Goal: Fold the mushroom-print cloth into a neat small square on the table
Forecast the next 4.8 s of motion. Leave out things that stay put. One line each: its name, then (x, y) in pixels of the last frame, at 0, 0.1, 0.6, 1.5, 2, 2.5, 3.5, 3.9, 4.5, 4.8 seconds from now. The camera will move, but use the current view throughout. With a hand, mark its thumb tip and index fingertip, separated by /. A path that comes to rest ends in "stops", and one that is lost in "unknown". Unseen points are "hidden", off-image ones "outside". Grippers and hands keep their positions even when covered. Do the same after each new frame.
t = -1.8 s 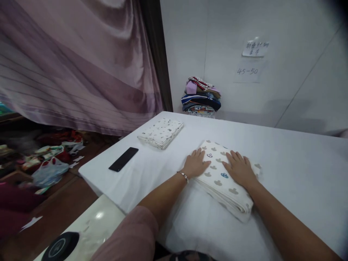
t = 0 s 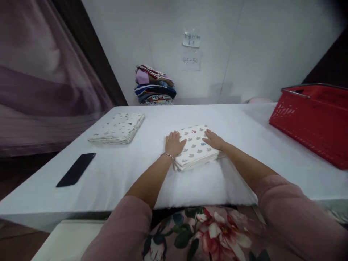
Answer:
left hand: (185, 140)/(179, 133) (184, 139)/(179, 133) (189, 160)/(189, 152) (190, 165)/(191, 157) (190, 165)/(191, 155) (222, 150)/(222, 146) (222, 146)/(221, 147) stops
right hand: (204, 139)/(205, 132) (206, 137)/(207, 131) (224, 143)/(226, 147) (225, 150)/(223, 149) (227, 151)/(227, 149) (227, 150)/(224, 148) stops

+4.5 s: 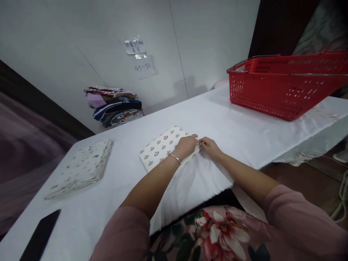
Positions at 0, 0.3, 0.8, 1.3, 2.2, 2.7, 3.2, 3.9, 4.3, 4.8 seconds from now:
white mushroom-print cloth: (167, 149) (167, 149) (167, 150) (167, 150) (167, 151) (170, 152) (168, 153) (169, 153) (170, 155) (172, 154)
left hand: (194, 144)/(196, 146) (193, 144)/(196, 145) (198, 143)/(199, 145) (197, 144)/(199, 140) (195, 145)/(195, 147) (183, 161)/(187, 154) (164, 182)/(166, 172) (171, 164)/(168, 157) (145, 161)/(141, 161) (148, 161)/(148, 167)
right hand: (200, 143)/(198, 144) (200, 143)/(198, 144) (201, 145)/(198, 145) (200, 145)/(198, 145) (200, 145)/(199, 147) (200, 147)/(198, 145) (199, 148)/(196, 144) (176, 148)/(176, 140) (176, 143)/(177, 136) (180, 141)/(180, 134)

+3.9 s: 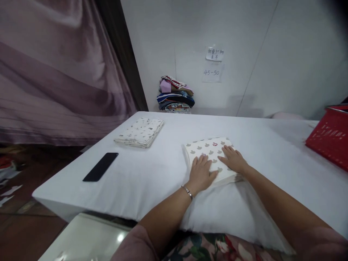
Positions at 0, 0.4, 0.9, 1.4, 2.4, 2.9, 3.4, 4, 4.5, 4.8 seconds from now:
white mushroom-print cloth: (212, 159) (212, 161) (213, 161) (214, 162) (218, 155) (219, 157) (220, 157) (222, 159) (221, 159) (220, 157)
left hand: (216, 171)/(213, 162) (190, 153)/(185, 151) (192, 155)/(190, 160) (190, 157)/(189, 158) (195, 144)/(191, 143) (194, 157)/(190, 160) (193, 162)/(190, 171) (196, 173)/(194, 177) (195, 171)/(193, 175) (196, 166)/(193, 175)
right hand: (219, 158)/(221, 149) (223, 153)/(223, 147) (225, 153)/(226, 146) (226, 153)/(227, 146) (231, 148)/(236, 150) (240, 157)/(244, 154) (251, 165)/(250, 162) (199, 173)/(196, 170) (197, 176)/(196, 173) (197, 173)/(196, 173)

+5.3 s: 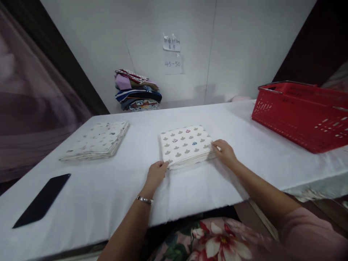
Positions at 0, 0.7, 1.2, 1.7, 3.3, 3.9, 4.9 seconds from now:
white mushroom-print cloth: (186, 146) (186, 145) (188, 145) (187, 145) (189, 147) (187, 132) (186, 133)
left hand: (168, 161)/(165, 171) (169, 158)/(166, 167) (171, 160)/(168, 169) (172, 155)/(170, 150) unknown
right hand: (212, 146)/(209, 147) (215, 151)/(213, 146) (218, 151)/(215, 147) (208, 149)/(205, 139) (198, 132)/(199, 126) (201, 127)/(205, 121) (174, 148)/(170, 148)

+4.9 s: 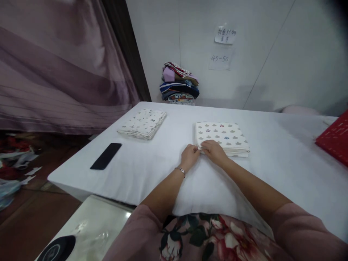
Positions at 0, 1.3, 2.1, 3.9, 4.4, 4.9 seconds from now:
white mushroom-print cloth: (221, 138) (220, 136) (221, 138) (218, 137) (218, 145) (218, 146)
left hand: (199, 151)/(199, 151) (199, 146)/(197, 152) (201, 143)/(198, 151) unknown
right hand: (204, 149)/(200, 147) (251, 144)/(248, 146) (244, 145)/(247, 153) (240, 142)/(244, 137) (239, 156)/(251, 148) (234, 136)/(237, 129)

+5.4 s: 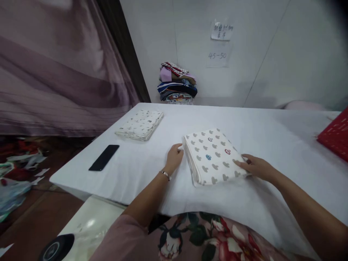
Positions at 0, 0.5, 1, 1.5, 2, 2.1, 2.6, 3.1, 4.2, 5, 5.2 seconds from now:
white mushroom-print cloth: (215, 157) (215, 157) (214, 156) (213, 156) (213, 155) (213, 155) (214, 153) (216, 152) (214, 156) (230, 147) (230, 147)
left hand: (181, 150)/(182, 144) (193, 159)/(192, 162) (192, 161)/(192, 163) (190, 149)/(189, 154) (189, 145)/(188, 148) (188, 145)/(188, 147) (186, 141)/(186, 141) (201, 143)/(197, 137) (197, 157)/(189, 152) (239, 168)/(244, 167) (243, 169)/(248, 170)
right hand: (238, 161)/(239, 159) (197, 160)/(197, 163) (198, 160)/(198, 165) (194, 163)/(196, 165) (196, 164)/(196, 166) (195, 165)/(195, 166) (193, 171)/(192, 169) (194, 181)/(190, 174) (229, 151)/(232, 143) (257, 176)/(255, 176) (255, 179)/(253, 177)

